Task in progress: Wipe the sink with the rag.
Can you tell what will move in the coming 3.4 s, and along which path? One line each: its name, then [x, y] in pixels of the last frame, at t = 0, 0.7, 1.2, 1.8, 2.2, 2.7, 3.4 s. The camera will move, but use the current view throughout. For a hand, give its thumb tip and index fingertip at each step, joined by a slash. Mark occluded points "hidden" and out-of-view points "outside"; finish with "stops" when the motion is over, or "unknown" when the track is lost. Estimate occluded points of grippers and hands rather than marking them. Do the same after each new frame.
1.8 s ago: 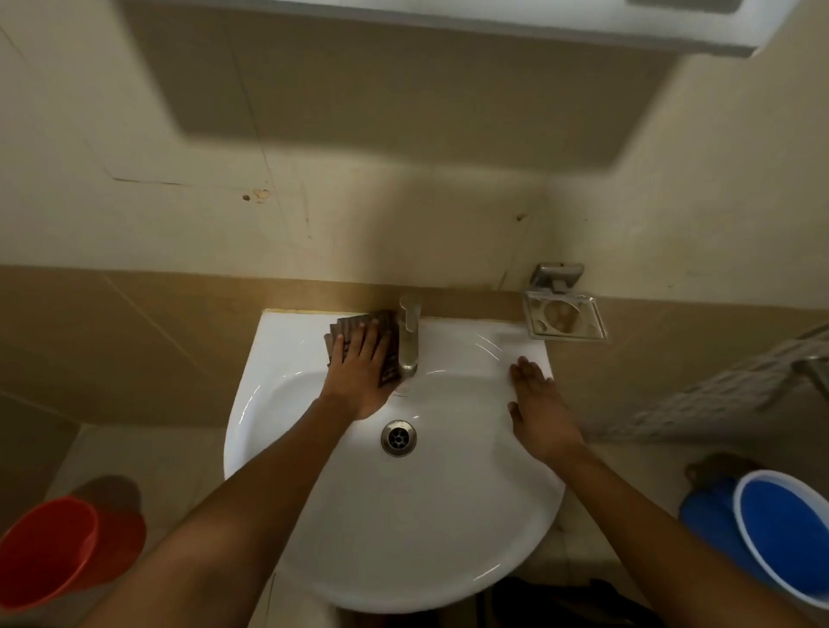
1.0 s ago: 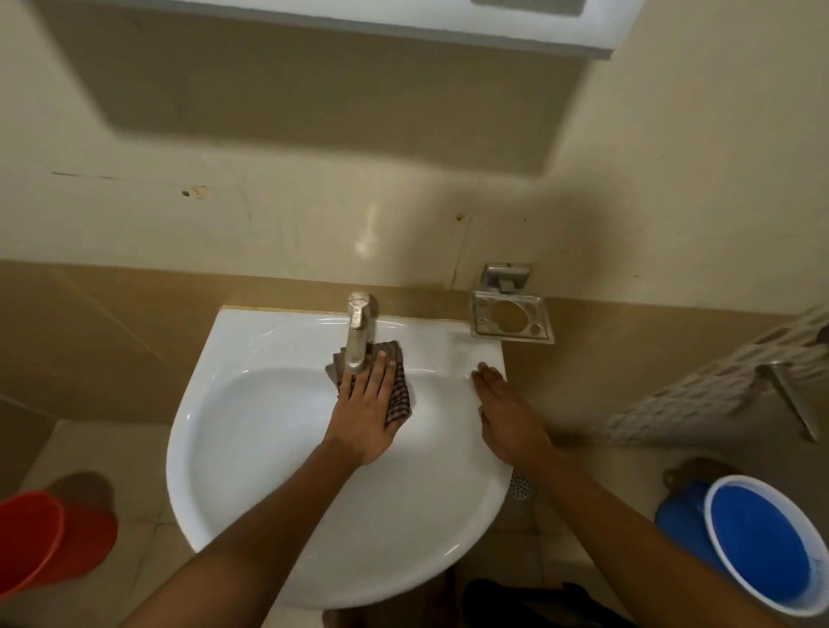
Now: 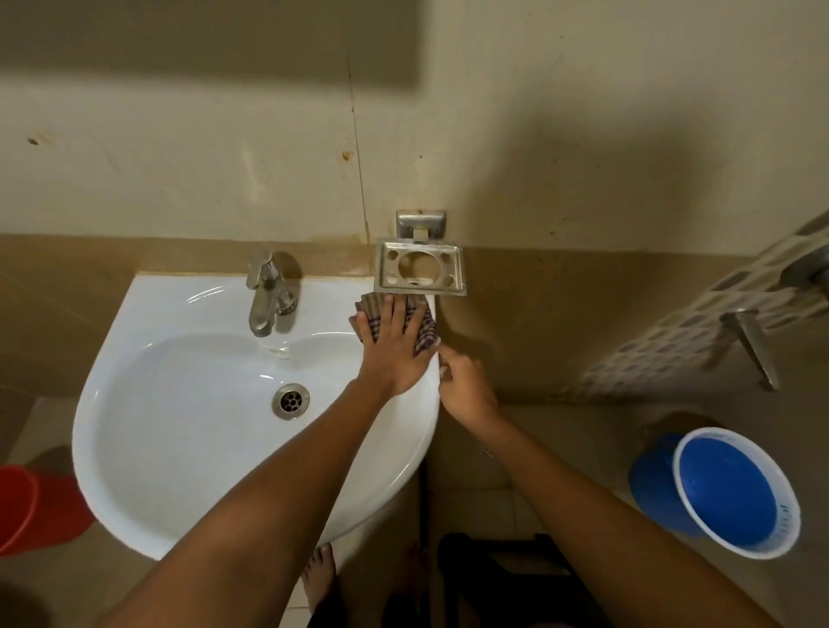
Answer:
dark checkered rag: [395, 321] [376, 456] [233, 537] [99, 451] [121, 398] [179, 466] [345, 404]
left hand: [434, 338]/[418, 299] [420, 496]/[395, 428] [265, 575]/[267, 516] [117, 504]/[148, 444] [151, 450]/[158, 398] [231, 495]/[222, 449] [390, 405]/[353, 388]
right hand: [444, 370]/[430, 342] [435, 416]/[441, 376] [357, 495]/[357, 451] [346, 497]/[347, 466] [344, 491]/[347, 460] [361, 479]/[363, 448] [412, 429]/[396, 392]

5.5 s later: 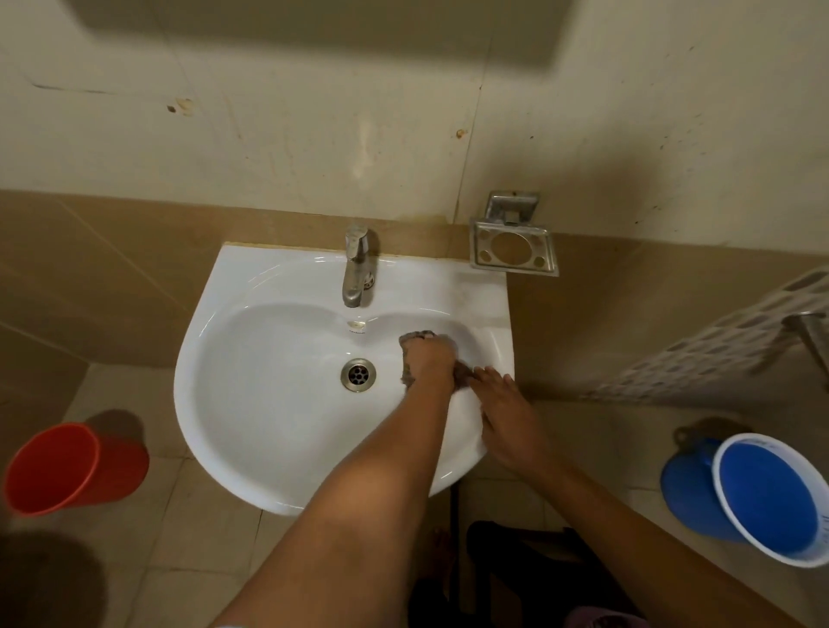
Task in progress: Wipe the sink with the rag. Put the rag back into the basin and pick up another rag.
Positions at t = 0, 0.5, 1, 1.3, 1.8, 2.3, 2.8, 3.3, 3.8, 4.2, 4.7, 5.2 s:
dark checkered rag: hidden hidden [319, 327] [374, 346] [423, 407] [399, 426] [401, 454] [547, 579] outside outside outside outside
right hand: [488, 404]/[473, 366] [487, 412]/[470, 380] [476, 415]/[463, 391] [478, 403]/[463, 373] [456, 368]/[448, 366] [425, 405]/[419, 396] [432, 451]/[429, 429] [531, 543]/[540, 534] outside outside outside outside

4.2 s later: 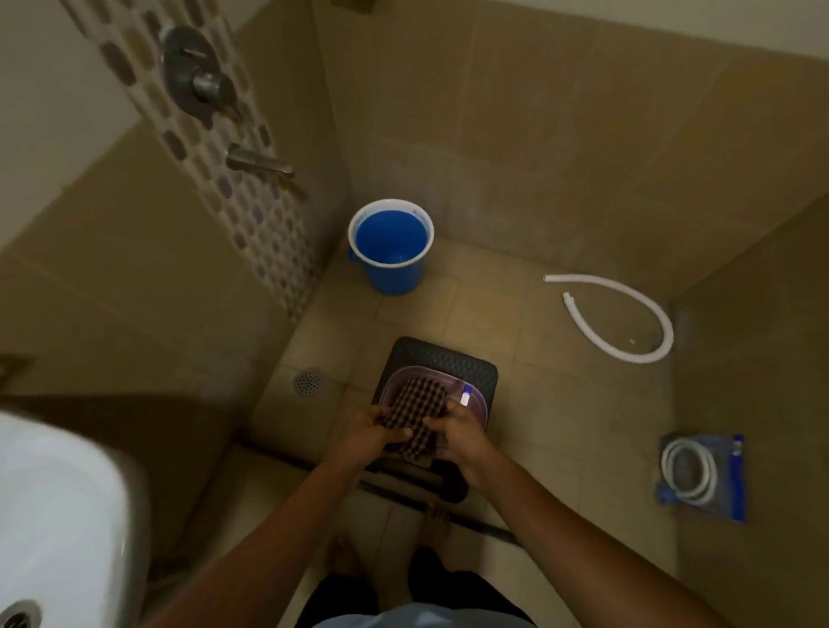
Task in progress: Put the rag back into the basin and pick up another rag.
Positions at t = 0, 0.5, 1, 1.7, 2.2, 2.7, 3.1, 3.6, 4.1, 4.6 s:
dark checkered rag: [414, 416] [423, 432] [419, 453] [421, 450] [413, 403] [406, 408] [411, 402] [407, 408] [403, 416] [397, 426]
cream plaid rag: [408, 410] [408, 410] [413, 405] [411, 401] [359, 392] [364, 400] [366, 403] [384, 381] [414, 371] [396, 370]
left hand: [409, 437]/[403, 421] [390, 418]/[393, 413] [410, 411]/[403, 399] [403, 401]/[406, 394] [354, 391]/[354, 376] [357, 397]/[359, 382] [359, 400]/[362, 386] [380, 385]/[381, 373] [401, 383]/[411, 370] [380, 379]/[364, 353]
right hand: [427, 422]/[421, 403] [435, 434]/[432, 413] [431, 455]/[434, 433] [432, 451]/[438, 429] [424, 400]/[426, 388] [411, 405]/[415, 404] [402, 413]/[411, 402] [389, 369]/[390, 364] [399, 372]/[406, 362] [404, 362]/[391, 352]

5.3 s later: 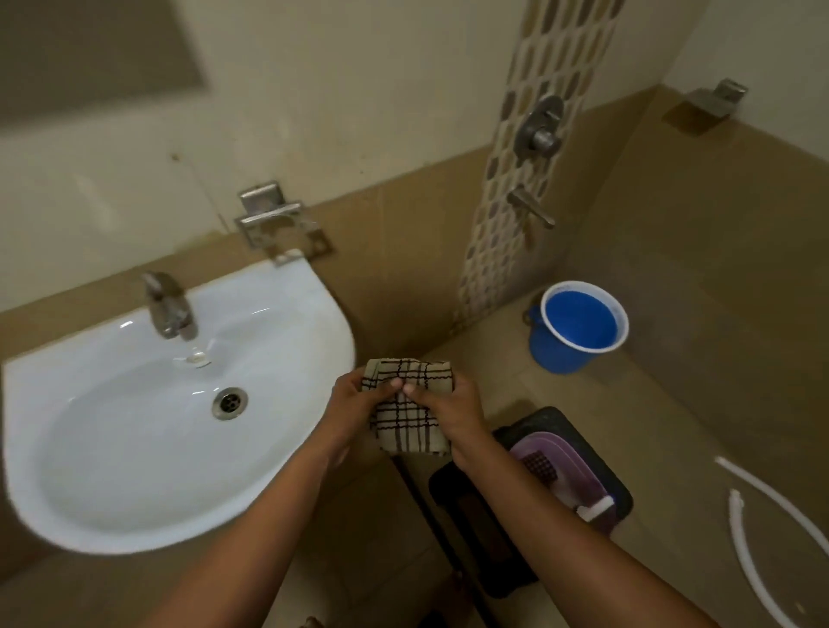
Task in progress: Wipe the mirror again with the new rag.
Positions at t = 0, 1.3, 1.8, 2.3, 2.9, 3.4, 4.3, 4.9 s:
cream plaid rag: [408, 405] [85, 226] hidden hidden hidden hidden hidden hidden
left hand: [402, 381]/[402, 372] outside unknown
right hand: [402, 389]/[414, 375] [41, 196]/[86, 192] unknown

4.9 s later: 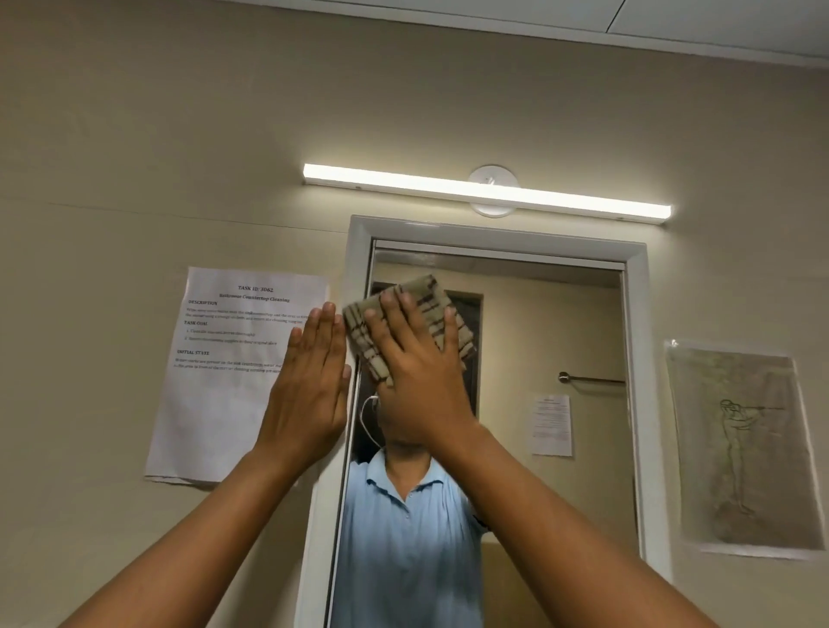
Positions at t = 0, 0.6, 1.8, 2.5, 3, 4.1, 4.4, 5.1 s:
cream plaid rag: [408, 330] [517, 307] [408, 338] [508, 366] [612, 441] [385, 542] [392, 474] [421, 496]
left hand: [345, 369]/[338, 316] [337, 389]/[349, 328] [335, 399]/[338, 343] [325, 445]/[342, 381] [327, 445]/[338, 385] [324, 461]/[334, 405] [322, 463]/[333, 407] [324, 501]/[328, 436]
right hand: [374, 364]/[377, 303] [478, 332]/[496, 278] [362, 372]/[381, 315] [472, 398]/[487, 340] [562, 450]/[604, 403] [334, 585]/[360, 508] [339, 501]/[372, 435] [385, 534]/[399, 464]

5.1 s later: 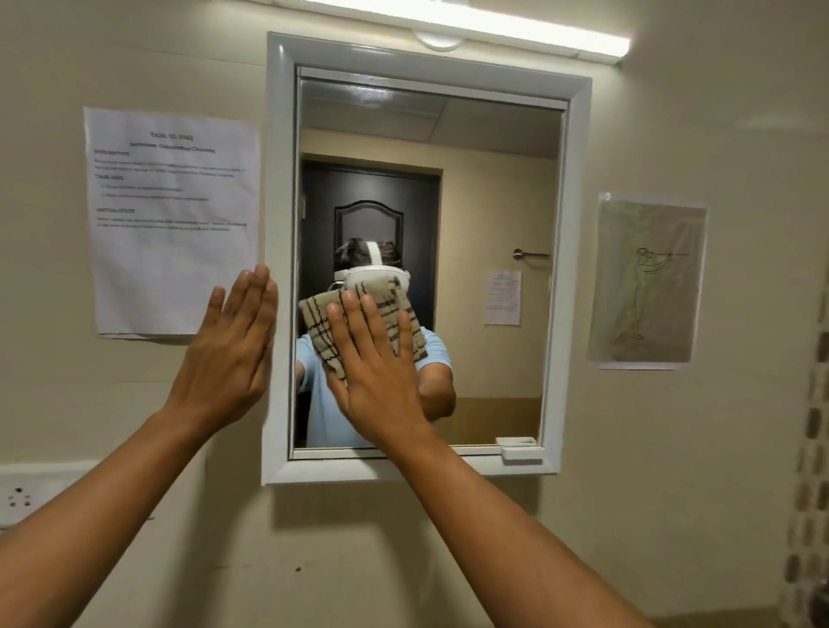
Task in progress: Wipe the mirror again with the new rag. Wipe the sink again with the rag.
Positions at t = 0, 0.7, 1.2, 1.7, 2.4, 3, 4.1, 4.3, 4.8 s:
cream plaid rag: [363, 330] [528, 358] [381, 339] [347, 401] [518, 391] [325, 432] [511, 566] outside outside
left hand: [272, 336]/[270, 281] [272, 349]/[271, 291] [267, 382]/[272, 328] [267, 415]/[268, 358] [266, 422]/[268, 360] [262, 453]/[257, 399] [300, 579]/[280, 511] outside outside
right hand: [332, 360]/[341, 304] [480, 362]/[527, 328] [328, 349]/[369, 305] [313, 433]/[332, 376] [470, 394]/[520, 369] [298, 474]/[294, 421] [547, 623]/[508, 547] outside outside

